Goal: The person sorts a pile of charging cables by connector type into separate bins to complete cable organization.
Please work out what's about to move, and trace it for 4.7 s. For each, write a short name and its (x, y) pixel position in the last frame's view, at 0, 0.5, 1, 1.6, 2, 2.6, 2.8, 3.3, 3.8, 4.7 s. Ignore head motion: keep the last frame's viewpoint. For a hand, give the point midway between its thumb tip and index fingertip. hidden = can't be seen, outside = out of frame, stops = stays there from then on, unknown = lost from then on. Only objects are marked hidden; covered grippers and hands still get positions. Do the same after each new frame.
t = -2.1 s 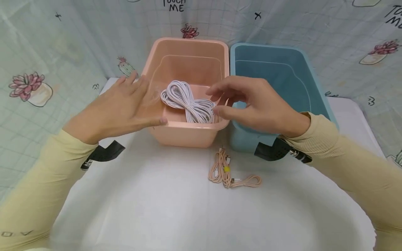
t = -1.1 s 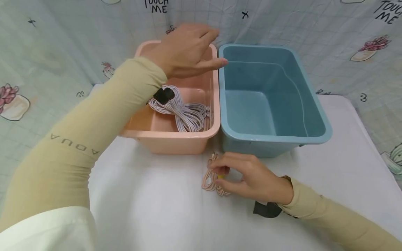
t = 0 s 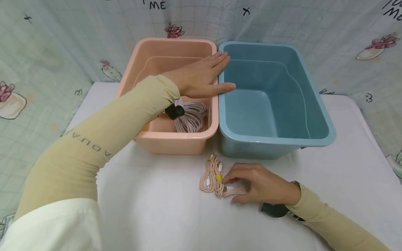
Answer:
small coiled pink cable: (236, 191) (237, 189) (238, 188) (237, 189) (237, 189) (238, 187) (238, 186) (237, 182) (237, 177) (241, 154)
right hand: (226, 193) (232, 194) (232, 193) (232, 192) (232, 193) (236, 190) (236, 189) (236, 184) (239, 181) (247, 158)

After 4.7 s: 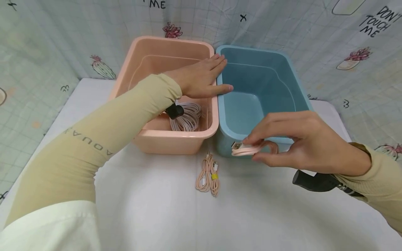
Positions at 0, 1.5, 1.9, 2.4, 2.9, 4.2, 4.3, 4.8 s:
small coiled pink cable: (252, 149) (252, 80) (249, 78) (245, 83) (244, 87) (236, 110) stops
right hand: (252, 154) (253, 81) (249, 78) (244, 83) (243, 85) (245, 83) (245, 85) (244, 104)

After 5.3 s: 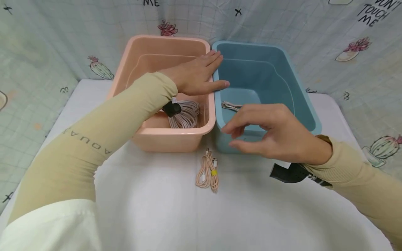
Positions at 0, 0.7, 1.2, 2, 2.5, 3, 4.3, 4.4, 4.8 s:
pink cable with yellow tie: (214, 173) (214, 173) (214, 173) (214, 172) (218, 173) (220, 175) (223, 172) (224, 172) (227, 170)
right hand: (228, 141) (213, 178) (207, 175) (210, 171) (214, 171) (217, 173) (220, 171) (220, 171) (223, 169)

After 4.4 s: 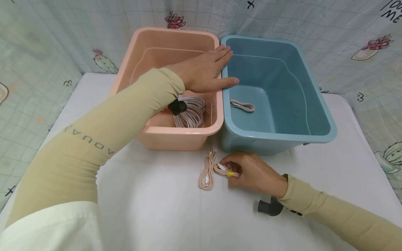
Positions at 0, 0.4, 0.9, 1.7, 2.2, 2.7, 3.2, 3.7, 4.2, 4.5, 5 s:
pink cable with yellow tie: (231, 174) (234, 172) (237, 171) (245, 174) (251, 170) (260, 145) (267, 121) (271, 98) (268, 80) (265, 67) (257, 58)
right hand: (226, 173) (229, 171) (234, 169) (239, 171) (243, 166) (254, 139) (260, 119) (263, 97) (263, 78) (261, 66) (254, 56)

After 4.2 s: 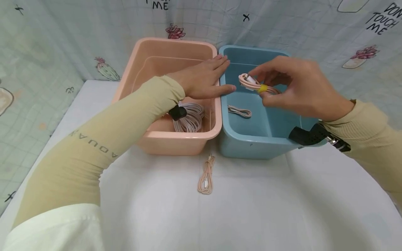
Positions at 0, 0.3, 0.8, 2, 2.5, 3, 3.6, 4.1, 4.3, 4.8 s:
pink cable with yellow tie: (262, 88) (259, 76) (252, 67) (252, 76) (243, 94) stops
right hand: (258, 86) (256, 74) (249, 65) (248, 73) (248, 74) (248, 74) (249, 69) (249, 71) (248, 75) (242, 87)

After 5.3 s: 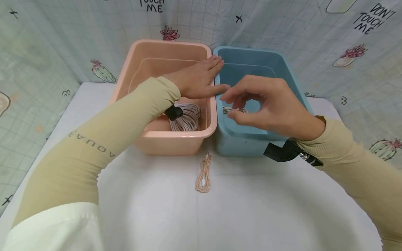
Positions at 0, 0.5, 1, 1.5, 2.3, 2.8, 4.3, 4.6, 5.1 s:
right hand: (227, 109) (216, 141) (207, 166) (203, 173) (201, 173) (200, 173) (203, 181) stops

